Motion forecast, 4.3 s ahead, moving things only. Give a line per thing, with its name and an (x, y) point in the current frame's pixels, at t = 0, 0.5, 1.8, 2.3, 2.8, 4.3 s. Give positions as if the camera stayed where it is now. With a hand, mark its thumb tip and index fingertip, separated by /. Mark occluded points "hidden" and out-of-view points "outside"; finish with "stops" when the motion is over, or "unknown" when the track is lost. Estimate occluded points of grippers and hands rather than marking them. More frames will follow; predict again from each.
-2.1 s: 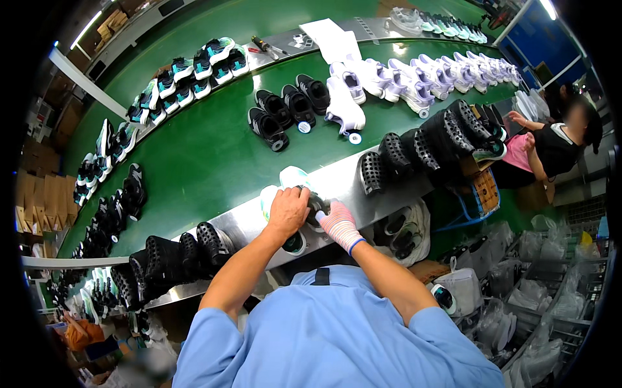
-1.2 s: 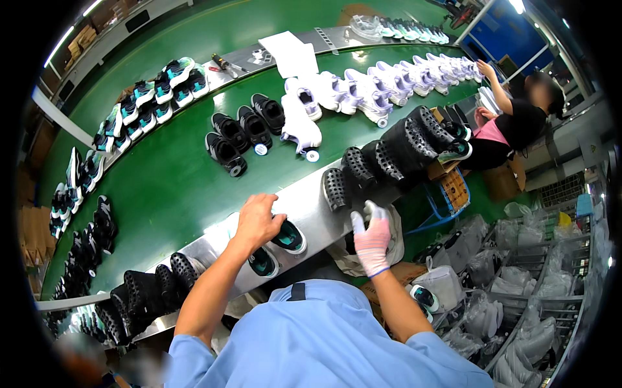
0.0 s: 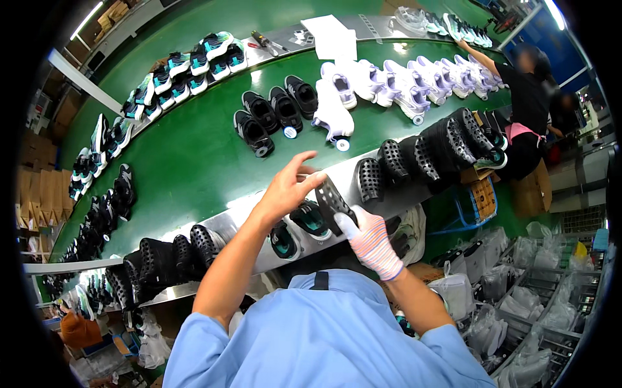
mint, white and black sneaker: (307, 216) (310, 209) (305, 194) (275, 221) stops
black perforated shoe insert: (332, 203) (316, 202) hidden hidden hidden hidden
black perforated shoe insert: (206, 244) (206, 244) (206, 244) (206, 244) (238, 240) (291, 219)
left hand: (322, 185)/(313, 162) (304, 202)/(305, 194) (311, 223)/(287, 198) (218, 260)/(207, 260) (241, 276)/(216, 272) (280, 226)/(283, 214)
right hand: (338, 217)/(343, 219) (320, 215)/(331, 215) (333, 204)/(339, 201) (327, 218)/(329, 205) (247, 256)/(248, 252) (299, 231)/(310, 229)

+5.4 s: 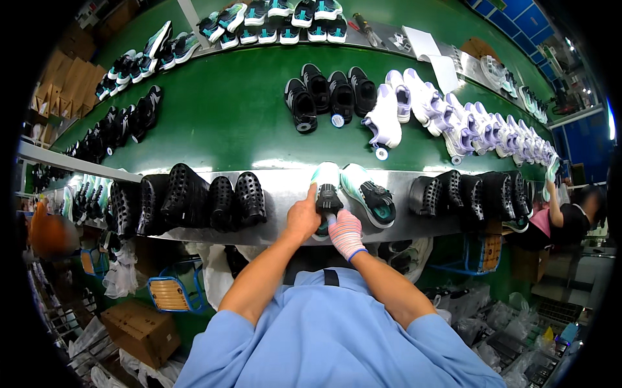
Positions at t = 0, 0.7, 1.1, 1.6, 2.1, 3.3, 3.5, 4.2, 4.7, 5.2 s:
mint, white and black sneaker: (327, 197) (320, 199) (320, 205) (322, 201) (330, 201) (337, 196) (339, 197) (345, 194) (346, 195) (351, 194)
left hand: (314, 215)/(312, 184) (313, 228)/(310, 222) (315, 223)/(312, 215) (317, 217)/(310, 213) (325, 213)/(323, 220) (334, 215)/(335, 223) (333, 216)/(335, 223) (335, 216)/(336, 222) (338, 216)/(339, 223) (341, 216)/(343, 223)
right hand: (327, 219)/(337, 219) (333, 203)/(321, 186) (334, 204)/(322, 197) (331, 212)/(322, 203) (339, 213)/(323, 199) (340, 212)/(343, 201) (337, 213)/(344, 203) (338, 214)/(343, 201) (340, 211)/(348, 202) (345, 212)/(349, 200)

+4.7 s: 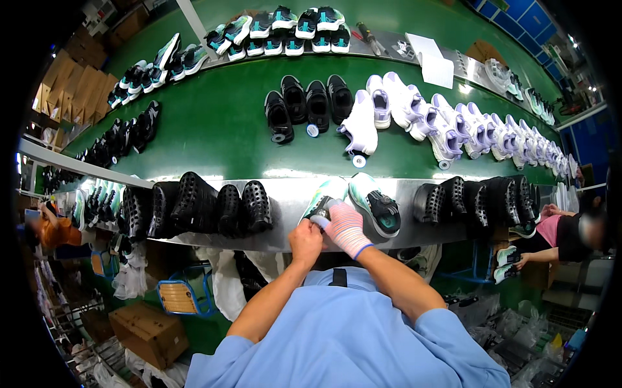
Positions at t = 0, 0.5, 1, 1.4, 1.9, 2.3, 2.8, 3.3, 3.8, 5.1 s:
mint, white and black sneaker: (324, 203) (327, 202) (330, 203) (331, 204) (337, 203) (336, 202) (338, 204) (337, 204) (339, 205) (330, 209)
mint, white and black sneaker: (375, 205) (375, 205) (375, 205) (375, 205) (375, 205) (375, 205) (375, 205) (375, 205) (375, 205) (390, 199)
left hand: (316, 223)/(318, 230) (320, 224)/(322, 231) (325, 223)/(327, 231) (325, 223)/(327, 229) (331, 224)/(334, 230) (332, 224)/(335, 230) (335, 224)/(337, 229) (337, 223)/(339, 230) (339, 223)/(343, 229) (380, 216)/(373, 203)
right hand: (317, 218)/(327, 210) (322, 220)/(327, 208) (334, 220)/(332, 209) (329, 219)/(331, 206) (338, 220)/(336, 211) (337, 221)/(342, 208) (338, 219)/(343, 206) (342, 221)/(347, 208) (342, 218)/(348, 207) (396, 226)/(403, 217)

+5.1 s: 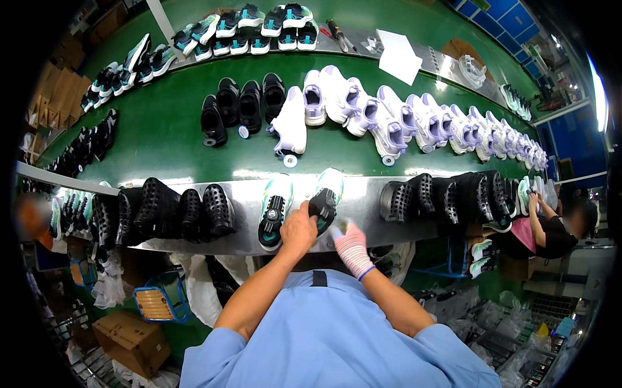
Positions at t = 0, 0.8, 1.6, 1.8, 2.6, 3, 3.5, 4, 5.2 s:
mint, white and black sneaker: (325, 200) (333, 205) (336, 207) (338, 205) (343, 204) (346, 203) (346, 204) (351, 203) (359, 204)
left hand: (313, 218)/(306, 205) (313, 211)/(313, 201) (329, 216)/(319, 221) (329, 215)/(321, 221) (332, 217)/(326, 222) (332, 218)/(327, 220) (334, 216)/(329, 220) (337, 217)/(333, 221) (346, 215)/(340, 219)
right hand: (332, 228)/(341, 218) (336, 224)/(325, 207) (345, 226)/(337, 200) (340, 227)/(334, 204) (336, 216)/(345, 210) (338, 216)/(346, 208) (344, 218)/(349, 207) (345, 216)/(352, 206) (355, 218)/(356, 207)

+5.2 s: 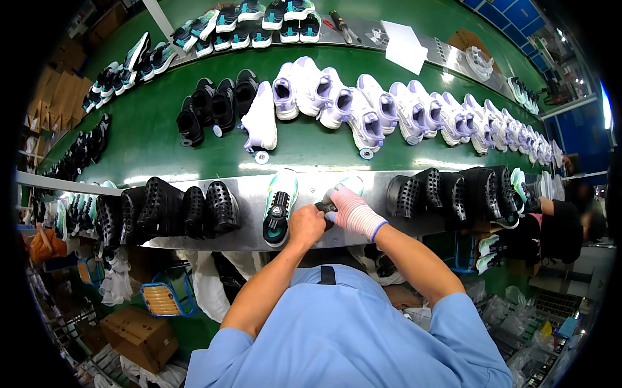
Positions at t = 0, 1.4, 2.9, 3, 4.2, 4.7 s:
mint, white and black sneaker: (280, 207) (280, 207) (369, 288) (366, 290) (432, 314) (401, 256)
mint, white and black sneaker: (335, 201) (338, 210) (392, 300) (388, 301) (439, 320) (405, 270)
left hand: (322, 213)/(316, 216) (314, 235)/(308, 228) (332, 263)/(336, 257) (341, 263)/(346, 257) (338, 236)/(366, 223) (337, 238)/(362, 226)
right hand: (330, 215)/(331, 204) (334, 219)/(335, 208) (355, 310)/(361, 302) (356, 307)/(362, 301) (421, 320)/(415, 320) (389, 260)/(388, 263)

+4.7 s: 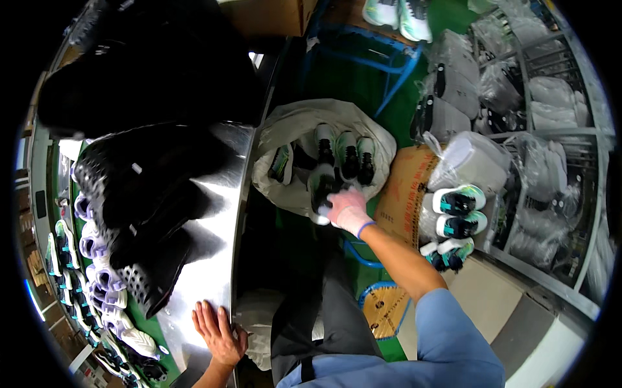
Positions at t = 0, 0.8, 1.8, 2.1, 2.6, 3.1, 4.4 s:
mint, white and black sneaker: (323, 192) (293, 156) hidden hidden hidden hidden hidden
mint, white and black sneaker: (348, 194) (317, 159) hidden hidden hidden hidden hidden
mint, white and black sneaker: outside outside outside hidden (106, 354) (204, 326) (200, 332)
mint, white and black sneaker: outside outside outside hidden (67, 343) (172, 307) (180, 286)
left hand: (234, 330)/(219, 307) (250, 325)/(233, 300) (258, 326)/(239, 297) (248, 320)/(232, 295) (115, 368)/(107, 348) (214, 341)/(189, 329) (217, 347)/(200, 342)
right hand: (324, 209)/(333, 205) (327, 223)/(334, 216) outside unknown

